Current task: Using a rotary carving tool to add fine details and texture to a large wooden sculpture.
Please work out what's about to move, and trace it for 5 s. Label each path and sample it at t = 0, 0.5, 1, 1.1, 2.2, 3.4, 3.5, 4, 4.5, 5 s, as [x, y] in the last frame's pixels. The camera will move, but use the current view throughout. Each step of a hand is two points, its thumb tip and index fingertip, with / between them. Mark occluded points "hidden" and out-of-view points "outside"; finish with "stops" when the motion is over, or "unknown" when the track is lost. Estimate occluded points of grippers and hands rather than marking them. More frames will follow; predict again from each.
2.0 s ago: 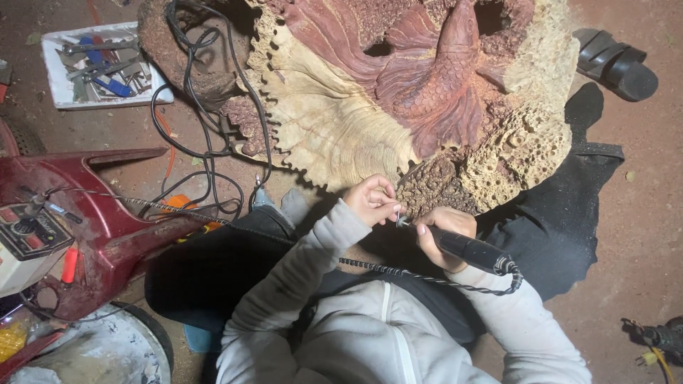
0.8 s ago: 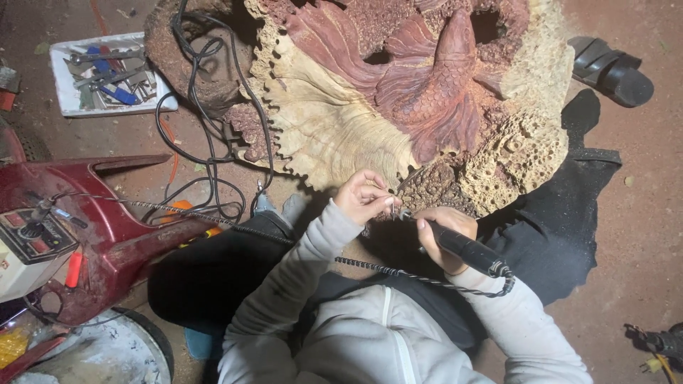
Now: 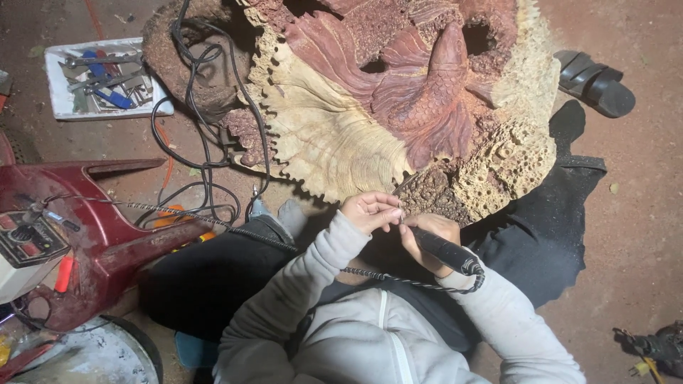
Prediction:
black rotary carving tool: [439, 247] [456, 278] [445, 286] [445, 285] [450, 276] [452, 270] [454, 268] [452, 276] [448, 275] [458, 266]
right hand: [401, 225]/[401, 227] [419, 246]/[411, 237] [406, 254]/[403, 243] [405, 254]/[402, 243] [411, 244]/[410, 237] [411, 242]/[408, 240] [413, 240]/[410, 237] [412, 246]/[409, 243] [409, 248]/[405, 242] [417, 237]/[411, 233]

